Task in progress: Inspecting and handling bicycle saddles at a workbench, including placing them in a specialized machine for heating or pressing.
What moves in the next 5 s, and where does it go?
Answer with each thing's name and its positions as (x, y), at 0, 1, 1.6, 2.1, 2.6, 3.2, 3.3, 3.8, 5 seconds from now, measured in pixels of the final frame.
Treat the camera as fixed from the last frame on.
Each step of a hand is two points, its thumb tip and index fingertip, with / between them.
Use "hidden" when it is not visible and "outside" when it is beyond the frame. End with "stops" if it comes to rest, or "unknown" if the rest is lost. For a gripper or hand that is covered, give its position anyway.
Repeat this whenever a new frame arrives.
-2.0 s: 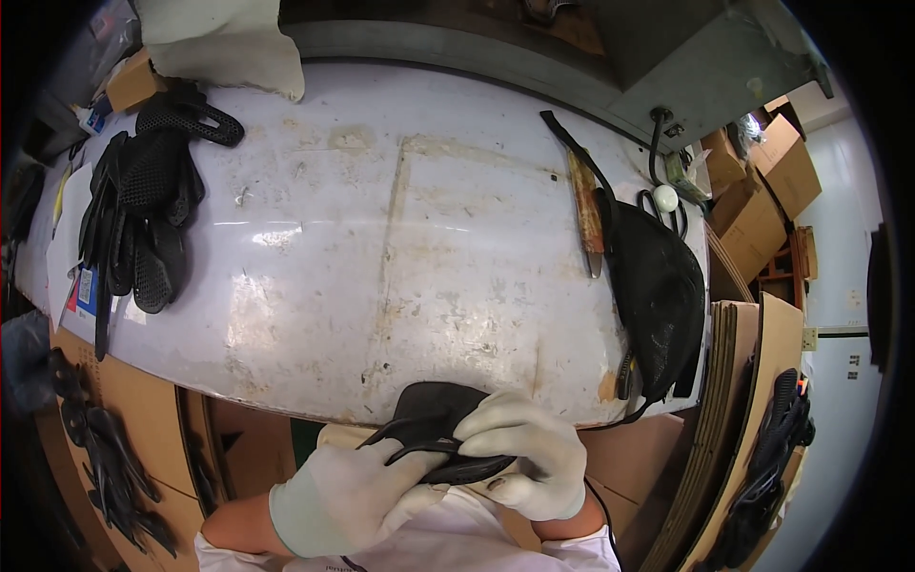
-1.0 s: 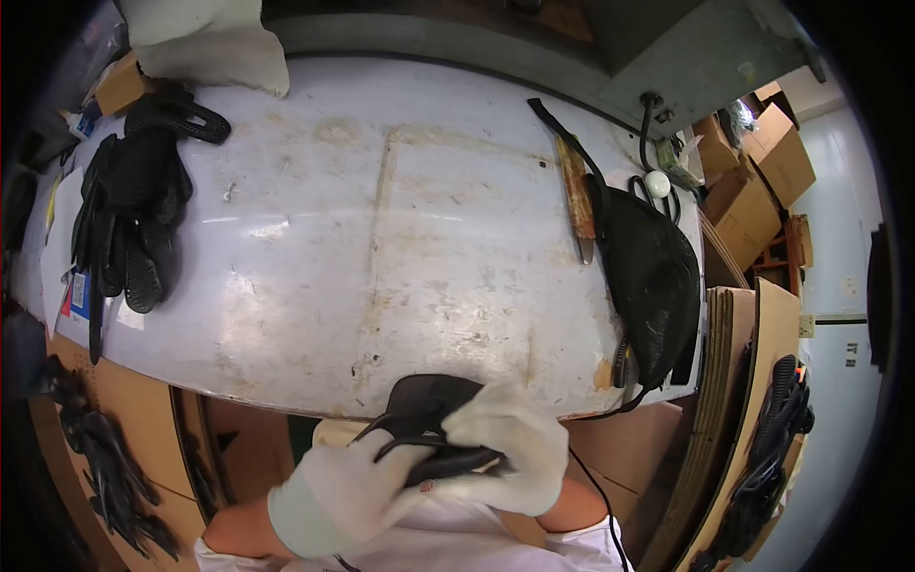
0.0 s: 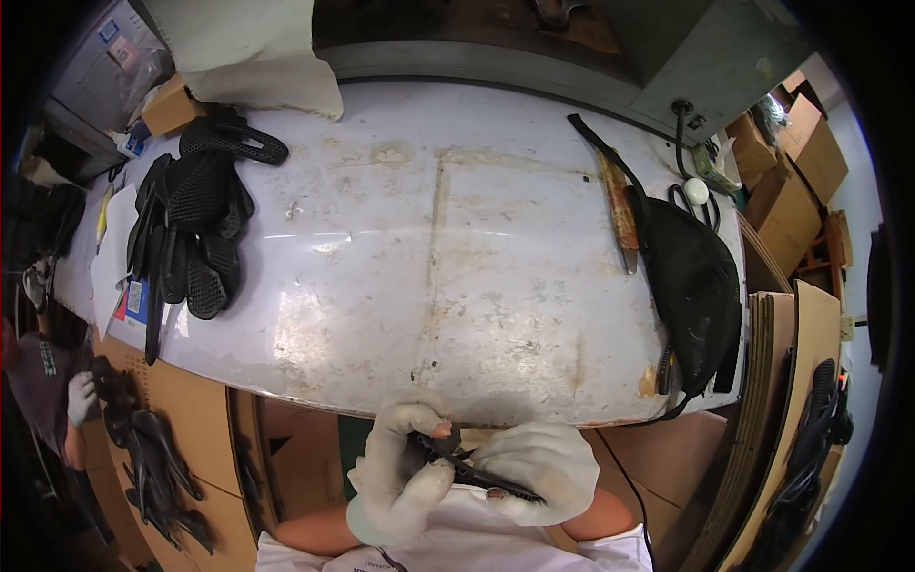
black honeycomb bicycle saddle: (465, 469) (462, 470) (468, 471) (469, 459) (478, 456) (476, 462) (474, 458) (481, 467) (635, 261)
left hand: (440, 478)/(438, 431) (421, 462)/(434, 430) (462, 454)/(449, 438) (444, 457)/(435, 411) (470, 463)/(447, 425) (471, 449)/(450, 441) (464, 440)/(446, 440) (428, 459)/(438, 442) (429, 325)/(435, 274)
right hand: (480, 494)/(484, 468) (480, 495)/(484, 467) (477, 470)/(486, 453) (474, 424)/(485, 418) (492, 462)/(492, 412) (497, 444)/(499, 435) (496, 433)/(494, 435) (545, 431)/(489, 418) (669, 390)/(626, 425)

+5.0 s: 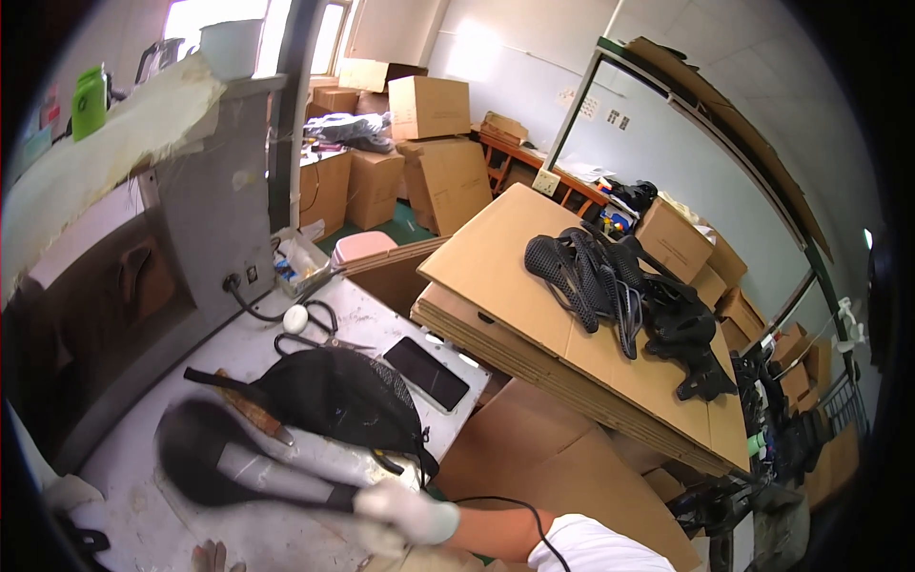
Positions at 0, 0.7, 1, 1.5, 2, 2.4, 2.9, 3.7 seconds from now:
black honeycomb bicycle saddle: (250, 465) hidden hidden hidden (584, 275) stops
black honeycomb saddle cover: hidden hidden hidden outside (245, 535) (185, 363) (128, 278) (127, 290)
black honeycomb saddle cover: hidden (149, 276) (149, 276) (149, 276) (132, 286) (137, 436) (200, 560) (200, 560)
smooth black saddle base: (139, 275) (139, 275) (139, 275) (139, 275) (139, 275) (139, 275) (139, 275) (105, 406)
left hand: outside/(205, 559) outside unknown
right hand: (368, 489)/(382, 528) (439, 421)/(441, 422) (346, 531)/(343, 519) (274, 515)/(261, 504) (329, 500)/(333, 495) (291, 324)/(272, 360) (141, 291)/(143, 300) (116, 385)/(109, 394)

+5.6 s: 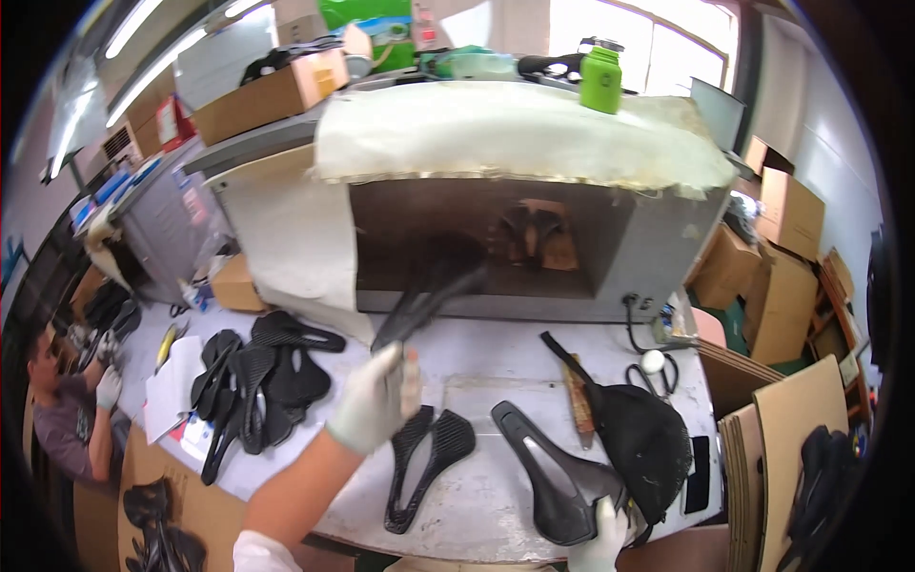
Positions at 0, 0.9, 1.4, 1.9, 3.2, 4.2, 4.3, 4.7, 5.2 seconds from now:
black honeycomb saddle cover: (426, 458) (426, 458) (423, 455) (423, 514) (472, 515) (473, 530) (473, 531) (475, 542) (473, 542)
smooth black saddle base: (555, 479) (520, 519) (488, 533) (475, 523) (471, 502) (476, 511) (477, 513) (475, 523) (468, 523)
smooth black saddle base: (433, 286) (424, 230) (430, 224) (430, 224) hidden hidden hidden hidden hidden
left hand: (388, 347)/(404, 359) (437, 289)/(435, 286) (399, 467)/(417, 464) (390, 510)/(397, 483) (455, 536)/(459, 493) (469, 525)/(472, 477) (470, 524)/(473, 476) (461, 513)/(473, 476) (468, 509)/(475, 470)
right hand: (591, 507)/(601, 484) (541, 570)/(532, 554) outside outside (491, 547)/(496, 506) (483, 536)/(493, 499) (482, 537)/(493, 500) outside outside

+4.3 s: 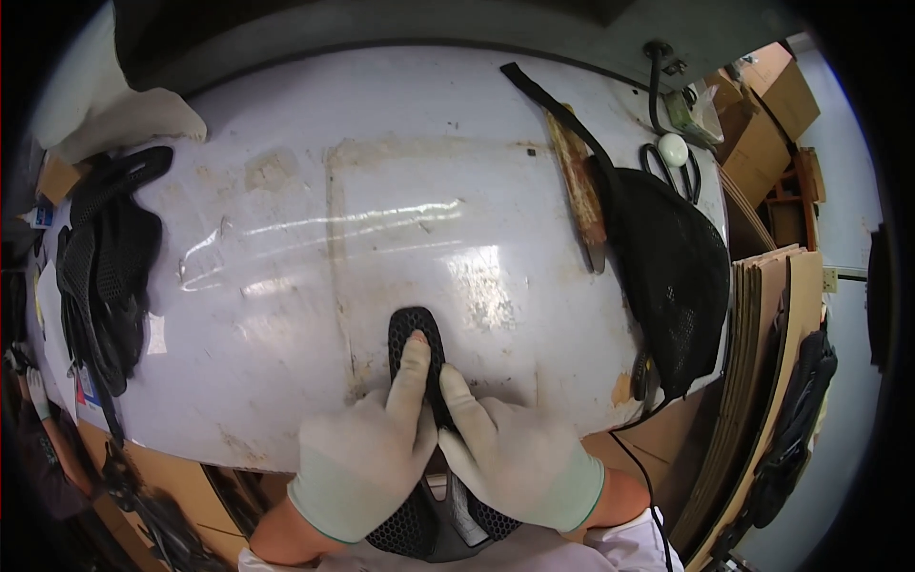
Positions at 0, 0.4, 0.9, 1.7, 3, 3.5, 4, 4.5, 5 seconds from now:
smooth black saddle base: (440, 472) (439, 464) (437, 464) (441, 458) (424, 476) (434, 455) (435, 452) (422, 449) (421, 448)
left hand: (423, 416)/(413, 333) (405, 402)/(413, 331) (415, 394)/(414, 323) (412, 394)/(419, 332) (321, 553)/(362, 479) (404, 555)/(406, 505) (408, 548)/(407, 502) (405, 543)/(407, 499) (392, 509)/(401, 499)
right hand: (447, 440)/(453, 374) (505, 540)/(478, 507) (498, 543)/(470, 501) (483, 541)/(463, 504) (488, 500)/(469, 486) (489, 503)/(469, 486) (489, 504)/(469, 487) (486, 508)/(461, 489) (483, 508)/(460, 490)

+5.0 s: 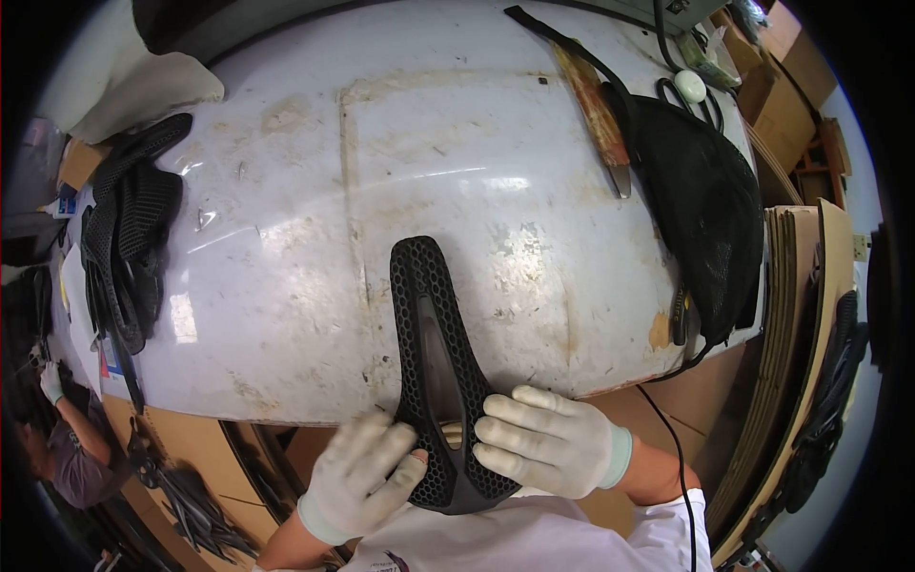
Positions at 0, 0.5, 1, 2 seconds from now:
black honeycomb saddle cover: (440, 393) (443, 392) (444, 425) (446, 500)
smooth black saddle base: (443, 398) (446, 396) (447, 428) (446, 496)
left hand: (410, 469)/(420, 456) (427, 476)/(429, 435) (439, 426)/(424, 358) (442, 504)/(446, 466)
right hand: (509, 467)/(483, 443) (508, 469)/(481, 441) (516, 497)/(487, 473) (457, 544)/(458, 473)

